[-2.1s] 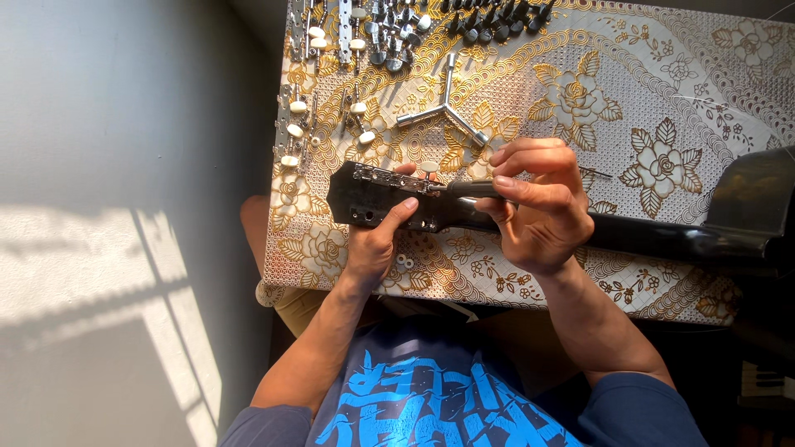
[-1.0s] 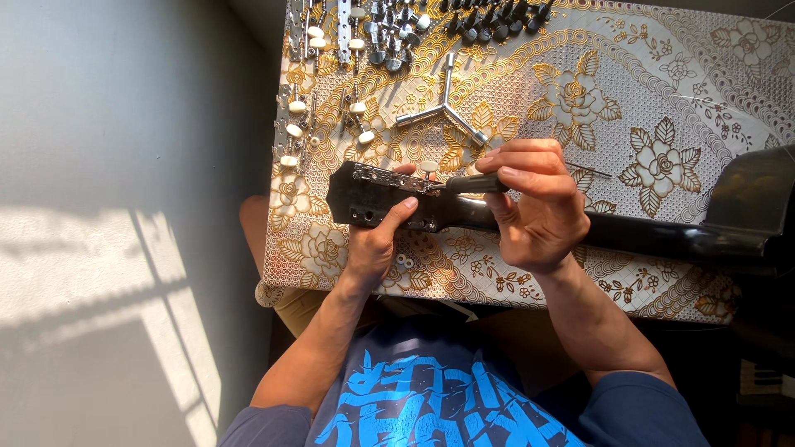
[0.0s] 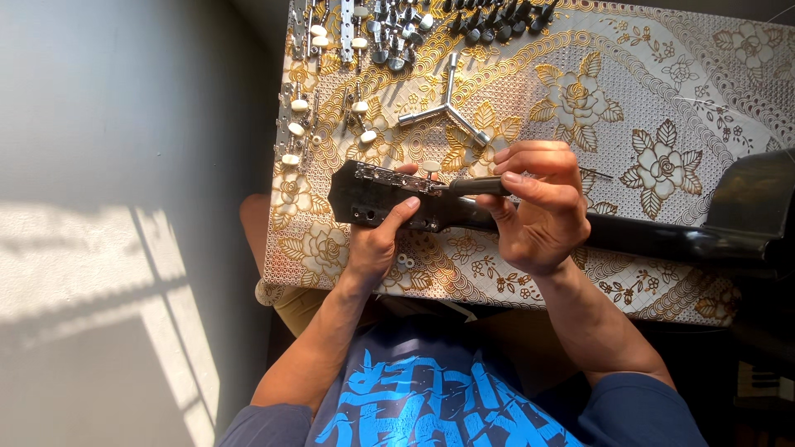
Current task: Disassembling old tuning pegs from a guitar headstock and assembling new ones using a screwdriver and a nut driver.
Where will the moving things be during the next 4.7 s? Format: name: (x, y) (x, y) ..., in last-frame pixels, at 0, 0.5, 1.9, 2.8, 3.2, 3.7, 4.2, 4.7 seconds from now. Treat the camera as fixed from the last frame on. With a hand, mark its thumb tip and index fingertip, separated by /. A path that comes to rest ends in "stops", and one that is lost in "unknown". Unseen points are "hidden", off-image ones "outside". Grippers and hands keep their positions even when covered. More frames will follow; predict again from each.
left hand: (417, 202)/(410, 169) (415, 200)/(409, 167) (420, 202)/(411, 169) (417, 200)/(411, 169) (416, 199)/(410, 168) (416, 201)/(411, 170) (420, 204)/(412, 190) (417, 205)/(411, 197)
right hand: (480, 197)/(503, 179) (491, 191)/(503, 175) (486, 203)/(499, 181) (481, 203)/(504, 182) (477, 204)/(498, 186) (481, 204)/(501, 189) (486, 202)/(501, 187) (486, 202)/(492, 192)

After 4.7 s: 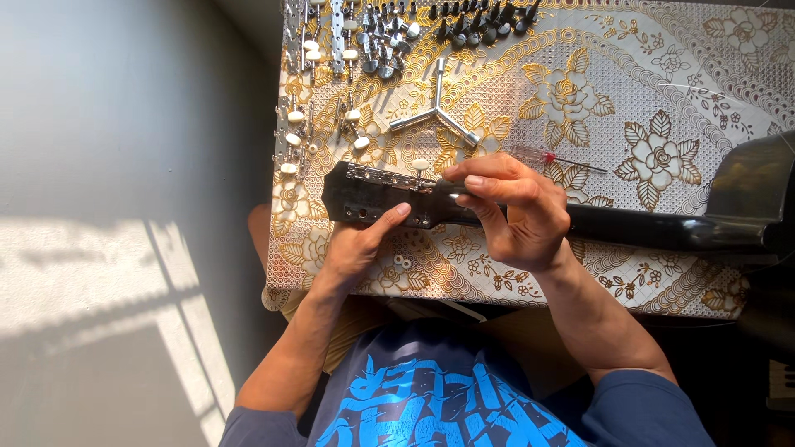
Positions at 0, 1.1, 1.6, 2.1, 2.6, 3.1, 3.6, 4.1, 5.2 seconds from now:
black guitar: (601, 223) (602, 221) (597, 220) (599, 222) (600, 223) (598, 233) (591, 241) (593, 231) (593, 231)
black-handled screwdriver: (467, 189) (458, 179) (477, 170) (473, 165) (467, 176) (459, 181) (441, 183) (452, 171) (458, 168)
left hand: (405, 205)/(401, 198) (426, 188)/(422, 178) (422, 186)/(422, 178) (427, 183)/(424, 177) (420, 172)/(412, 172) (360, 184)/(365, 185) (356, 205)/(357, 208) (351, 181)/(353, 183) (350, 143)/(355, 135)
right hand: (460, 196)/(463, 185) (456, 184)/(455, 171) (479, 177)/(490, 162) (456, 168)/(462, 167) (449, 173)/(453, 173) (441, 180)/(437, 176) (416, 202)/(418, 198) (431, 168)/(434, 170) (430, 155)/(428, 161)

